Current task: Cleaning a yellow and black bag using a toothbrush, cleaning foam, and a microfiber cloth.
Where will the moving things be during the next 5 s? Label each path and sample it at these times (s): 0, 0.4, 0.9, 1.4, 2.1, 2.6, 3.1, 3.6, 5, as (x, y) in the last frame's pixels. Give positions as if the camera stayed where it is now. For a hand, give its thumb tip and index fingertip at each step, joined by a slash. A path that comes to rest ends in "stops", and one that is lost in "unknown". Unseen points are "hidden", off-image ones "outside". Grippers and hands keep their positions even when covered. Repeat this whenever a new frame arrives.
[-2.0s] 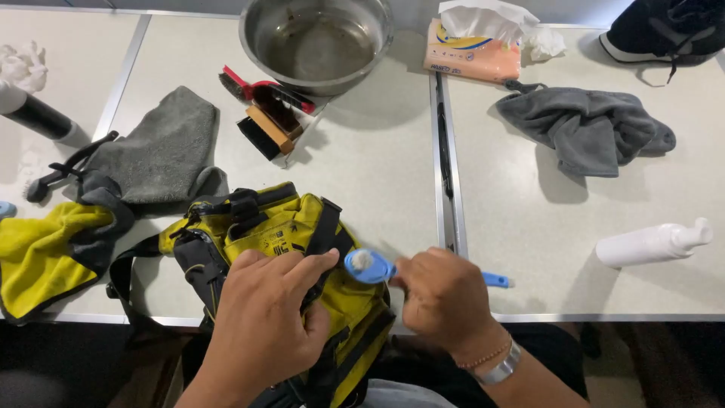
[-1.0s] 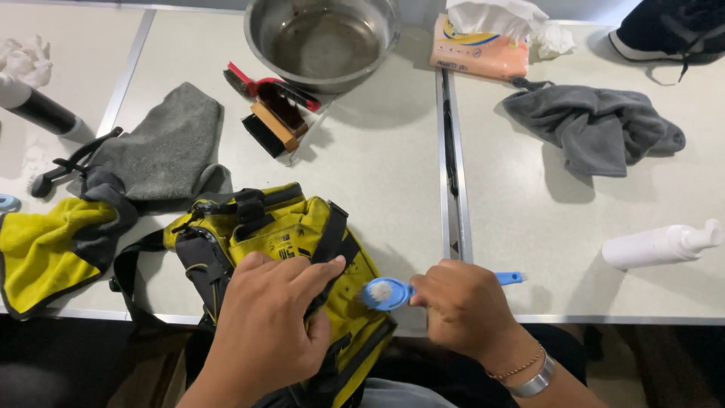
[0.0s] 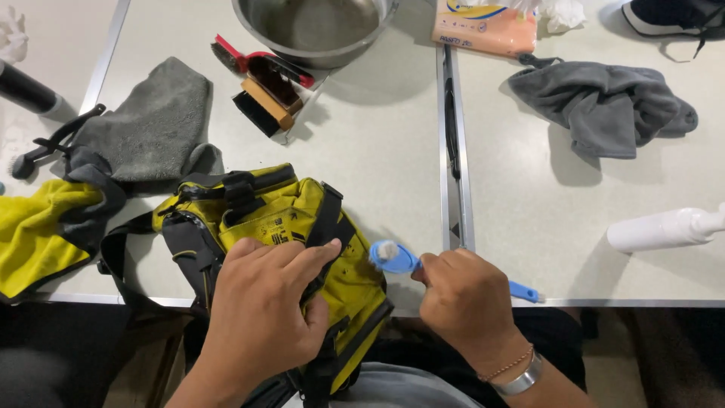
blue long-handled brush: (455, 275) (464, 283) (473, 287) (455, 278) (448, 312) (448, 317) (438, 318) (449, 295) (440, 281)
right hand: (438, 268)/(430, 286) (431, 269)/(435, 292) (438, 272)/(449, 298) (417, 261)/(422, 282) (413, 302)/(414, 314) (415, 308)/(412, 322) (406, 309)/(409, 330) (419, 283)/(418, 296) (405, 266)/(414, 290)

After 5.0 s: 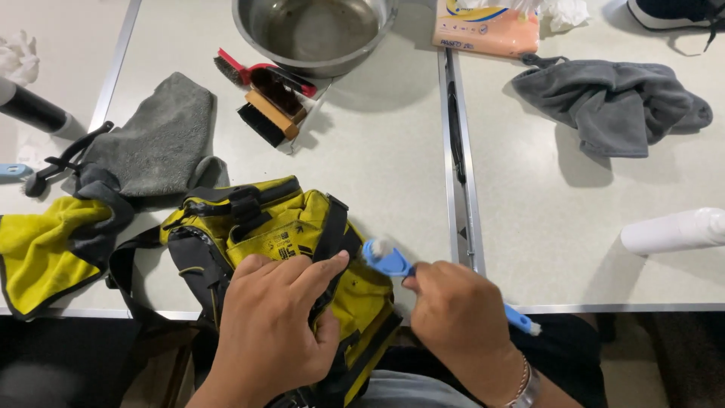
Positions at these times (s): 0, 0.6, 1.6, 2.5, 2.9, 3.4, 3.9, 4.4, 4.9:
yellow and black bag: (283, 280) (284, 278) (285, 279) (290, 279) (299, 282) (295, 286) (302, 284) (301, 288) (296, 288)
blue long-handled brush: (449, 289) (465, 308) (475, 313) (592, 224) (578, 216) stops
left hand: (324, 308)/(345, 259) (323, 311)/(347, 257) (322, 307)/(343, 257) (323, 298)/(344, 250) (328, 297)/(345, 247) (339, 301)/(352, 250) (342, 295)/(352, 248) (340, 293)/(352, 246) (340, 287)/(350, 242)
right hand: (412, 274)/(423, 298) (429, 295)/(432, 315) (451, 310)/(446, 263) (578, 229)/(580, 179) (409, 284)/(411, 294) (379, 257)/(391, 288) (409, 330)/(411, 305) (380, 367)/(375, 324) (364, 391)/(376, 324)

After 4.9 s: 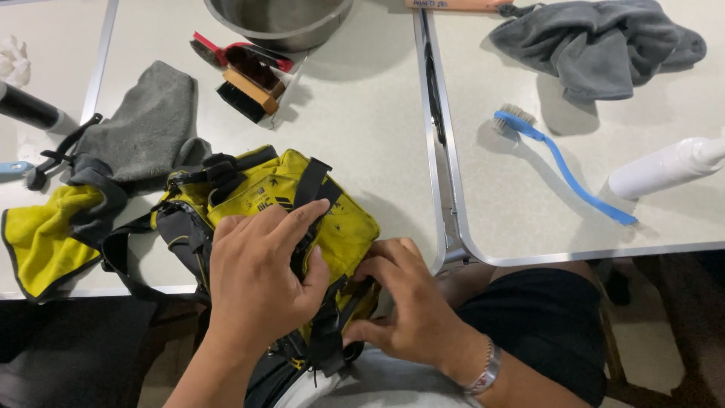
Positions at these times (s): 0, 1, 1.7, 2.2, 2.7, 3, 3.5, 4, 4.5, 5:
yellow and black bag: (272, 247) (262, 245) (255, 228) (250, 236) (256, 244) (257, 246) (265, 248) (229, 288) (238, 266) (231, 257)
gray microfiber cloth: (596, 44) (580, 50) (349, 157) (363, 178) (406, 212) (400, 208) (398, 225) (393, 283) (363, 238) (365, 225)
left hand: (317, 246)/(324, 202) (307, 252)/(317, 207) (301, 254)/(319, 206) (303, 256)/(320, 205) (304, 251)/(321, 204) (306, 250)/(324, 202) (313, 232)/(324, 190) (263, 246)/(295, 236) (283, 319)/(263, 257) (239, 332)/(226, 259)
right hand: (339, 338)/(356, 282) (585, 26)/(582, 35) (364, 240)/(348, 191) (364, 261)/(343, 234) (448, 322)/(430, 273) (358, 374)/(356, 295) (382, 357)/(362, 337) (370, 391)/(370, 367) (320, 296)/(302, 223) (330, 279)/(317, 211)

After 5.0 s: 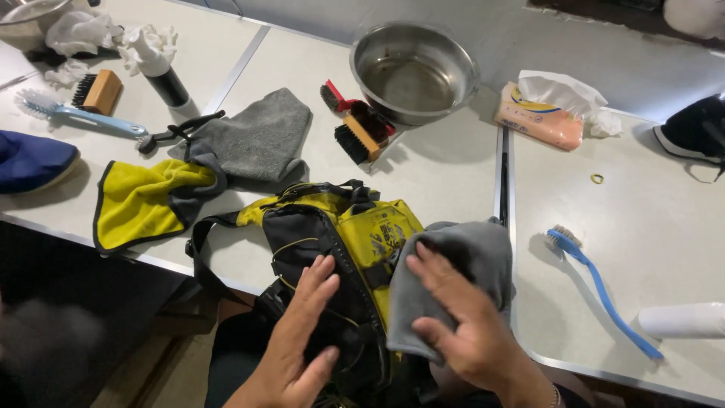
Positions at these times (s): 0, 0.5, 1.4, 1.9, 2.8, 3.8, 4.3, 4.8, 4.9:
yellow and black bag: (346, 275) (343, 286) (405, 228) (378, 225) (383, 216) (382, 233) (385, 234) (361, 228) (362, 227)
gray microfiber cloth: (453, 283) (460, 264) (631, 379) (539, 305) (399, 272) (438, 293) (420, 293) (482, 295) (430, 299)
left hand: (336, 345)/(339, 276) (258, 261)/(299, 207) (360, 194)/(342, 203) (331, 180)/(335, 206) (329, 215)/(339, 232) (322, 242)/(338, 255) (316, 246)/(328, 259) (285, 225)/(297, 231) (286, 227)/(298, 231)
right hand: (415, 321)/(409, 258) (460, 272)/(449, 252) (590, 316)/(591, 296) (557, 302)/(560, 267) (339, 316)/(350, 272) (404, 357)/(363, 327) (378, 348)/(332, 316) (453, 354)/(451, 312) (375, 363)/(344, 342)

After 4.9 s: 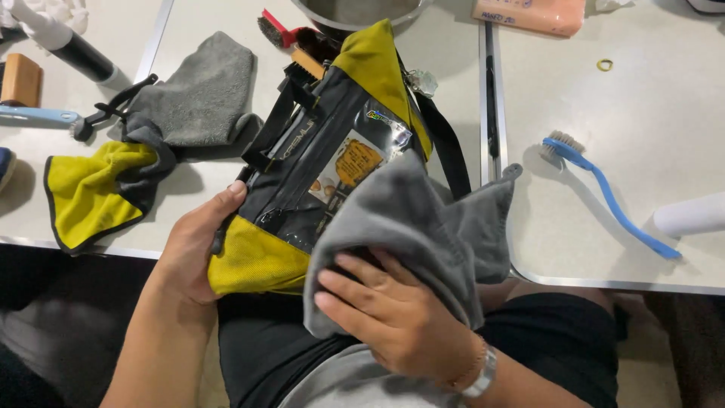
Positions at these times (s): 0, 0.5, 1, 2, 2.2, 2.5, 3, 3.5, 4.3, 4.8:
yellow and black bag: (331, 173) (323, 165) (351, 166) (364, 208) (356, 210) (351, 210) (347, 209) (346, 215) (359, 208) (364, 202)
gray microfiber cloth: (408, 240) (483, 218) (468, 219) (484, 225) (510, 219) (439, 189) (419, 233) (468, 162) outside (569, 54)
left hand: (242, 189)/(260, 190) (229, 179)/(238, 200) (306, 176)/(314, 129) (369, 192)/(362, 199) (362, 191)/(346, 205) (363, 195)/(336, 209) (361, 196)/(336, 208) (358, 195)/(337, 210) (345, 179)/(334, 203) (349, 165)/(338, 197)
right hand: (354, 317)/(320, 300) (515, 213)/(514, 193) (496, 223)/(497, 198) (521, 228)/(520, 204) (504, 249)/(514, 199) (412, 227)/(401, 202) (370, 349)/(344, 311) (428, 205)/(416, 187) outside outside

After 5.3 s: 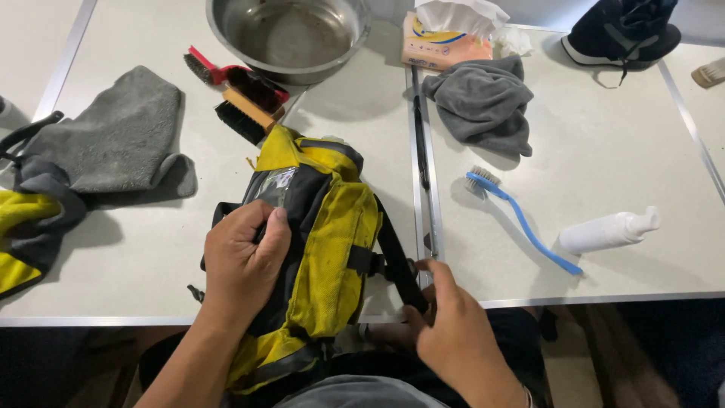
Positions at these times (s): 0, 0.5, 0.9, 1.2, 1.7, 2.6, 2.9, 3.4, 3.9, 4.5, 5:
yellow and black bag: (300, 249) (305, 246) (299, 249) (305, 249) (308, 245) (311, 239) (312, 240) (308, 238) (297, 243) (299, 241) (307, 242)
white foam pump bottle: (608, 232) (608, 232) (608, 232) (608, 232) (608, 232) (608, 232) (615, 228) (582, 242) (419, 264) (410, 263) (623, 212)
left hand: (277, 213)/(266, 247) (285, 200)/(280, 234) (291, 206)/(282, 236) (299, 222)/(294, 237) (305, 226)/(298, 238) (299, 220)/(298, 239) (298, 222)/(297, 239) (300, 221)/(301, 238) (298, 225)/(295, 240) stops
right hand: (407, 310)/(423, 264) (377, 370)/(372, 300) (581, 276)/(594, 279) (428, 292)/(424, 267) (389, 245)/(380, 233) (592, 249)/(683, 252) (575, 214)/(630, 215) (565, 249)/(620, 186) (405, 296)/(395, 233) (396, 297)/(398, 208) (596, 211)/(652, 194)

